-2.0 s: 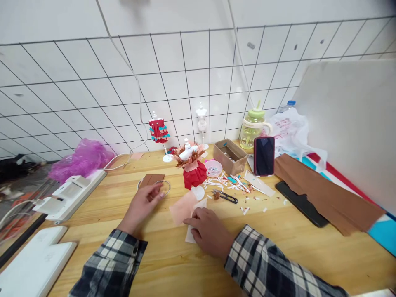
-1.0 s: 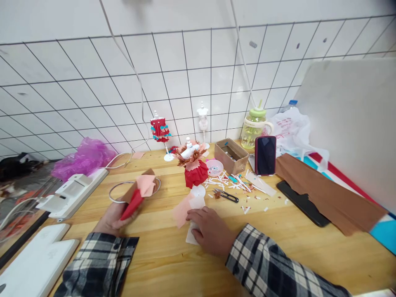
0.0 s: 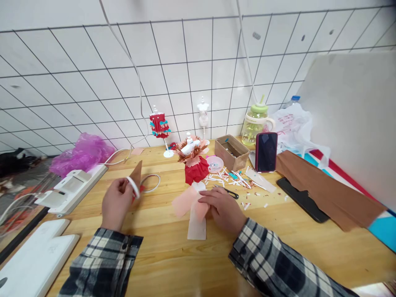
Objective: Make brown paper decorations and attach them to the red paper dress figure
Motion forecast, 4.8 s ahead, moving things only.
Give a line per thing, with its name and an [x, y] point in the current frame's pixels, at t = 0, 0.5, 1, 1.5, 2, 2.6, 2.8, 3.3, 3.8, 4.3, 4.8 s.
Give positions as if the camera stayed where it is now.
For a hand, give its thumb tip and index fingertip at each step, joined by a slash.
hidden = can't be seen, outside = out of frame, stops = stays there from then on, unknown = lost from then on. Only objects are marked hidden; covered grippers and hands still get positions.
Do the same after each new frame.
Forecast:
brown and red paper bundle: [136, 177] [127, 190] stops
thin white tape roll: [132, 187] [140, 196] stops
large pink paper sheet: [202, 208] [189, 216] [176, 192] [181, 193] [169, 186] [173, 185] [171, 187] [184, 194] [192, 201] [203, 221] [200, 230]
small pink paper piece: [183, 202] [173, 197] [161, 181] hidden hidden hidden hidden hidden [162, 193] stops
pale white paper strip: [197, 221] [176, 214] [172, 201] [168, 189] [169, 210] [168, 213] [166, 216] [164, 221] [169, 206] stops
left hand: [135, 184]/[133, 182] [165, 198]/[168, 192] [173, 194]/[172, 186] [177, 197]/[176, 196] [162, 186]/[164, 184] [167, 187]/[169, 183] [164, 187]/[166, 183] [168, 190]/[168, 187] [174, 195]/[176, 190] [183, 213]/[188, 193] [202, 239]/[199, 237]
right hand: [211, 208]/[198, 205] [202, 217]/[193, 211] [203, 206]/[198, 194] [205, 205]/[199, 201] [204, 209]/[198, 198] [196, 192]/[195, 181] [199, 191]/[196, 183] [197, 195]/[195, 194] [203, 185]/[194, 183] [199, 216]/[195, 217] [205, 214]/[201, 209]

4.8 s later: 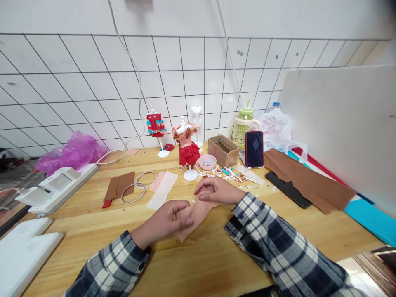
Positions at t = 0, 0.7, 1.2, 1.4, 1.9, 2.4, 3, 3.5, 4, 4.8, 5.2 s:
large pink paper sheet: [194, 216] [183, 210] [179, 206] [179, 207] [178, 203] [177, 203] [184, 206] stops
black thread snips: [219, 184] [215, 181] [224, 179] [223, 182] [220, 190] [227, 186] [202, 199] [202, 200] [202, 201] [199, 202] [199, 203]
left hand: [196, 222]/[192, 223] [187, 201]/[191, 196] [185, 197]/[182, 186] [185, 196]/[182, 187] [181, 194]/[178, 183] [182, 195]/[178, 184] [191, 209]/[190, 195] [191, 208]/[190, 192] [191, 206]/[189, 188] [192, 209]/[191, 192] [192, 209]/[190, 191]
right hand: [199, 201]/[195, 197] [218, 185]/[222, 183] [223, 180]/[222, 180] [226, 181]/[218, 167] [208, 183]/[207, 181] [220, 174]/[221, 164] [201, 191]/[206, 203] [202, 190]/[206, 204] [202, 190]/[205, 205] [200, 193]/[204, 205] [200, 193]/[204, 204]

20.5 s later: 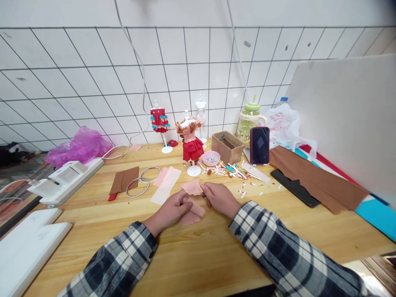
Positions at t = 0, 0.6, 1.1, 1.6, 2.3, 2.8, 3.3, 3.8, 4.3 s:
thin white tape roll: [138, 187] [138, 187] [138, 187] [138, 187] [138, 187] [142, 180] [191, 190] [188, 188] [187, 190]
large pink paper sheet: [192, 207] [199, 182] [195, 189] [202, 201] stops
black thread snips: [200, 195] [206, 191] [206, 195] [224, 170] [212, 184] [213, 184] [220, 180] stops
left hand: [194, 203]/[198, 195] [162, 181]/[168, 174] [192, 204]/[195, 195] [195, 217]/[200, 208] [173, 192]/[178, 187] [145, 184]/[142, 187] [192, 208]/[197, 203] [188, 204]/[195, 198] [191, 206]/[196, 201]
right hand: [202, 185]/[203, 196] [203, 195]/[203, 183] [202, 201]/[205, 194] [223, 173]/[224, 169] [212, 183]/[210, 175] [212, 179]/[208, 176] [193, 199]/[191, 179] [194, 198]/[195, 188] [195, 199]/[195, 191]

